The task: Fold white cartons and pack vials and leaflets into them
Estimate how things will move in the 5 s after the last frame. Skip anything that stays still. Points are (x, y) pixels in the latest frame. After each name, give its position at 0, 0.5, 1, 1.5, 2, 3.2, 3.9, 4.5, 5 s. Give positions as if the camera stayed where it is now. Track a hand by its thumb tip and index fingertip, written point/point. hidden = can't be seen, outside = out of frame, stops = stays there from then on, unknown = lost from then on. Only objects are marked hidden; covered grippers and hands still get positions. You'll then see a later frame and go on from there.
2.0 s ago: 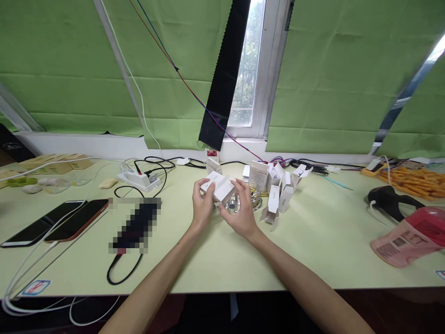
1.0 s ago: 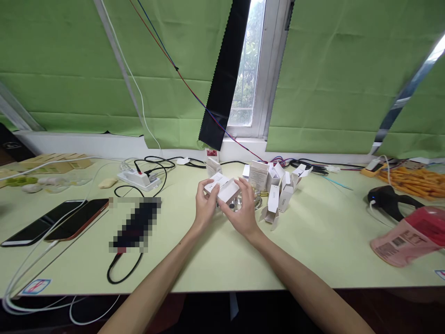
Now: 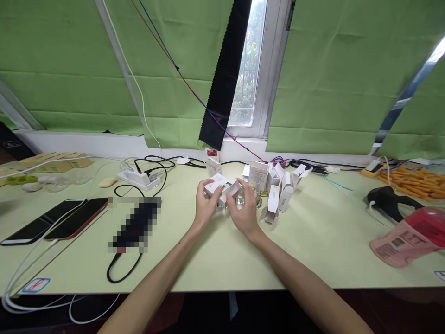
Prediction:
white carton with green print: (221, 186) (219, 186) (221, 185) (230, 182) stops
left hand: (222, 186)/(215, 183) (219, 185)/(211, 178) (219, 184)/(210, 174) (218, 184)/(210, 182) (219, 187)/(216, 188) (226, 187)/(224, 184) (225, 187)/(219, 183) (232, 190)/(225, 180) (231, 191)/(221, 177)
right hand: (230, 194)/(237, 180) (223, 198)/(237, 178) (224, 196)/(241, 177) (231, 192)/(247, 176) (231, 191)/(245, 177) (237, 191)/(242, 177) stops

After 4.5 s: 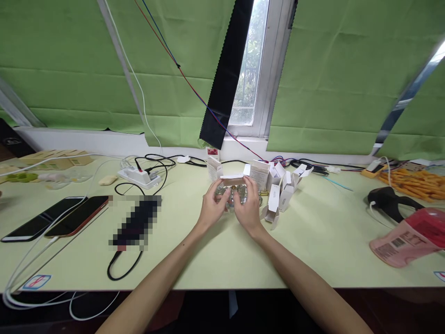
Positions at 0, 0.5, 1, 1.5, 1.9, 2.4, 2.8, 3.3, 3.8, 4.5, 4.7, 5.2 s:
right hand: (238, 191)/(241, 177) (236, 191)/(242, 174) (235, 192)/(241, 178) (237, 194)/(238, 182) (241, 191)/(237, 184) (248, 170)/(245, 165) (242, 153)/(239, 153) (236, 174)/(237, 169) (234, 172)/(235, 169) (240, 180)/(242, 176) unknown

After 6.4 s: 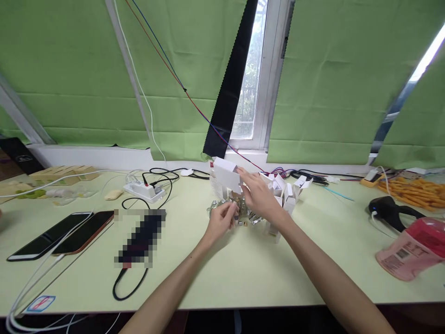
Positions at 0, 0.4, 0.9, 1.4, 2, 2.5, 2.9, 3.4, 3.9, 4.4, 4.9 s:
plain white folding cardboard insert: (227, 174) (221, 185) (220, 185) (222, 185) (225, 189) (228, 190) (230, 193) (235, 194) (239, 197) (243, 194) (243, 195)
left hand: (236, 204)/(239, 212) (223, 194)/(227, 201) (223, 195)/(223, 199) (223, 195)/(223, 198) (227, 196)/(223, 201) (229, 196)/(225, 199) (232, 199)/(227, 196) (239, 207)/(236, 205) (238, 208)/(235, 211) (234, 207)/(237, 216) (235, 205)/(240, 204)
right hand: (246, 186)/(232, 169) (241, 203)/(230, 185) (238, 212)/(230, 194) (238, 213)/(231, 195) (243, 209)/(233, 197) (245, 206)/(238, 204) (253, 200)/(252, 193) (246, 200)/(252, 190) (241, 204)/(252, 188) stops

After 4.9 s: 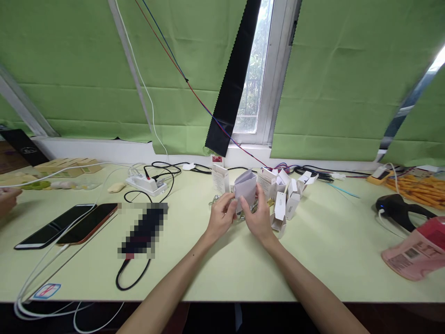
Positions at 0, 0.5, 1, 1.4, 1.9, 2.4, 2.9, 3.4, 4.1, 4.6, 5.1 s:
plain white folding cardboard insert: (245, 189) (244, 189) (242, 189) (241, 190) (240, 191) (238, 192) (236, 193) stops
left hand: (237, 200)/(242, 198) (237, 199)/(239, 201) (235, 198)/(238, 199) (233, 197)/(237, 196) (234, 197)/(236, 199) (233, 198)/(227, 185) (231, 197)/(223, 181) (231, 196)/(224, 182) (230, 196)/(224, 183) (228, 195)/(222, 183) (226, 193)/(220, 182)
right hand: (243, 198)/(254, 181) (239, 200)/(253, 181) (236, 203)/(253, 179) (235, 209)/(252, 180) (232, 212)/(252, 180) (233, 213)/(250, 181) stops

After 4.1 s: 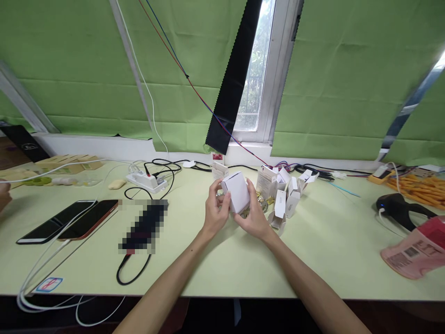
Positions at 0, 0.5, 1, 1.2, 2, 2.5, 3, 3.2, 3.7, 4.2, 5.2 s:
left hand: (230, 193)/(224, 180) (228, 192)/(222, 181) (226, 191)/(219, 180) (225, 190)/(219, 179) (224, 190)/(219, 182) (227, 197)/(223, 186) (228, 199)/(224, 186) (228, 199)/(224, 186) (228, 199)/(223, 187) (230, 200)/(224, 188) (234, 204)/(230, 191)
right hand: (235, 213)/(247, 178) (235, 213)/(247, 178) (234, 212)/(247, 179) (234, 212)/(247, 178) (237, 208)/(248, 179) (239, 214)/(244, 181) (237, 216)/(240, 181) (234, 217)/(241, 182) (229, 219)/(241, 180) (228, 219)/(241, 181) (231, 212)/(241, 182)

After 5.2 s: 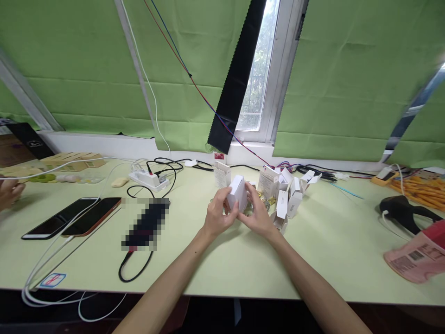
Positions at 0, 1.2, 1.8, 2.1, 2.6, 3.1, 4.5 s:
left hand: (236, 203)/(232, 190) (236, 202)/(229, 186) (236, 201)/(229, 185) (236, 201)/(231, 187) (235, 200)/(231, 188) (235, 199)/(230, 186) (228, 197)/(230, 184)

